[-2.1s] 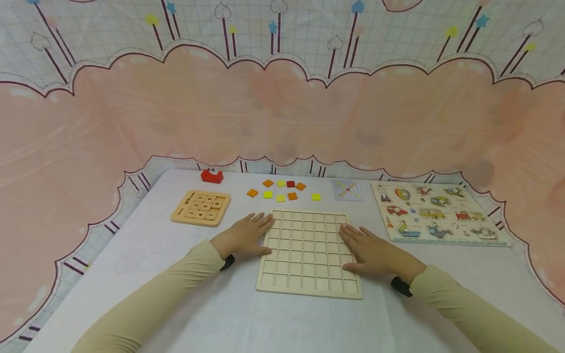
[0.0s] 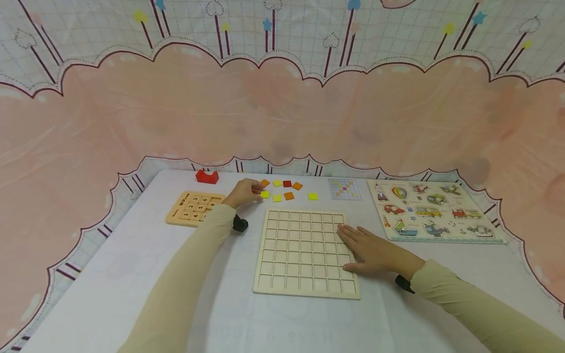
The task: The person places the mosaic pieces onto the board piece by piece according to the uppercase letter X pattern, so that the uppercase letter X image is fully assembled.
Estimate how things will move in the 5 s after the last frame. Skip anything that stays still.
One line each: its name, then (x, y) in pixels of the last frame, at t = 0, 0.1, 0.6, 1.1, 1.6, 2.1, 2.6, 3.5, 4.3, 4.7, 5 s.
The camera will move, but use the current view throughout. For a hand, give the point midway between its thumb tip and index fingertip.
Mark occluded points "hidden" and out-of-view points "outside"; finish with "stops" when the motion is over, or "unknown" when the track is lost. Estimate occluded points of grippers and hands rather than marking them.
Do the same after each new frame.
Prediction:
yellow square mosaic tile: (265, 194) (265, 194) (265, 197) (263, 199) (260, 204) (260, 203) (259, 202) (274, 213) (283, 223) stops
left hand: (258, 194) (258, 194) (258, 198) (256, 200) (253, 204) (253, 203) (252, 203) (269, 214) (277, 225) stops

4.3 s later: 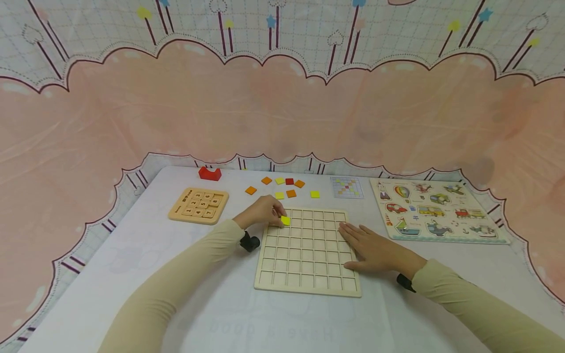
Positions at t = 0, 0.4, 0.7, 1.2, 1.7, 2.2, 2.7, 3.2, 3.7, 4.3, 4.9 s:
yellow square mosaic tile: (315, 194) (315, 194) (315, 194) (315, 194) (315, 194) (317, 195) (318, 196) (319, 194) (315, 192) (300, 201) (296, 223)
left hand: (279, 222) (277, 222) (277, 222) (288, 198) (306, 195) (311, 197) (311, 198) (313, 195) (309, 192) (293, 201) (289, 224)

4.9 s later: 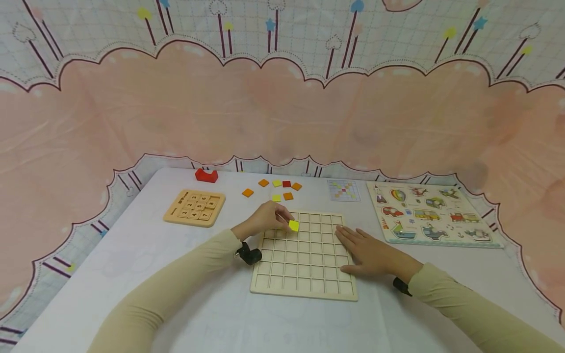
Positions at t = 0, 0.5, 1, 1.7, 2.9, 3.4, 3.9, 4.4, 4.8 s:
left hand: (287, 226) (285, 234) (284, 235) (280, 217) (280, 184) (279, 187) (283, 187) (277, 190) (277, 191)

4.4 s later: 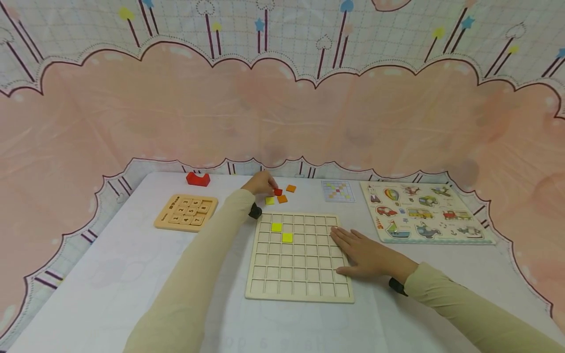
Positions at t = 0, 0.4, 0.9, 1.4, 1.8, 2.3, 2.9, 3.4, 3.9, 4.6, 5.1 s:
red square mosaic tile: (278, 192) (277, 192) (271, 193) (271, 191) (270, 189) (269, 190) (268, 194) (281, 210) (293, 237) (299, 247) (299, 249)
left hand: (270, 192) (271, 193) (264, 192) (264, 192) (263, 191) (263, 192) (263, 196) (275, 213) (287, 239) (292, 249) (291, 250)

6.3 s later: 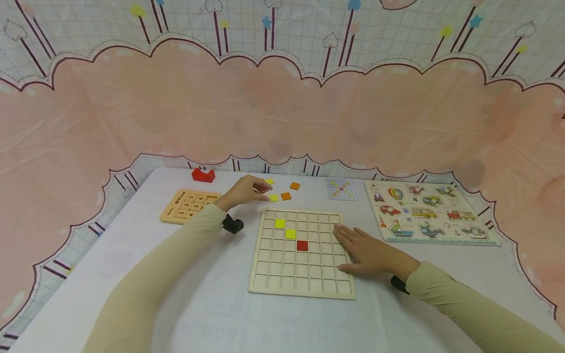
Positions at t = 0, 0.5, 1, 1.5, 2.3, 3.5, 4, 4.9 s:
orange square mosaic tile: hidden hidden (246, 191) (247, 193) (248, 194) (251, 191) (278, 198) (309, 230)
left hand: (264, 194) (248, 188) (243, 191) (240, 193) (242, 195) (245, 191) (272, 198) (303, 231)

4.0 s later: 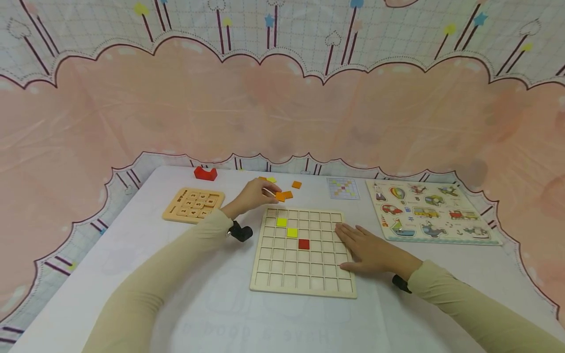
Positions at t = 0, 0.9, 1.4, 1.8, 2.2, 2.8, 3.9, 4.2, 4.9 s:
orange square mosaic tile: (280, 197) (311, 228) (314, 232) stops
left hand: (273, 197) (305, 230) (308, 235) (305, 234) (306, 234) (306, 232) (273, 197) (272, 193) (280, 195)

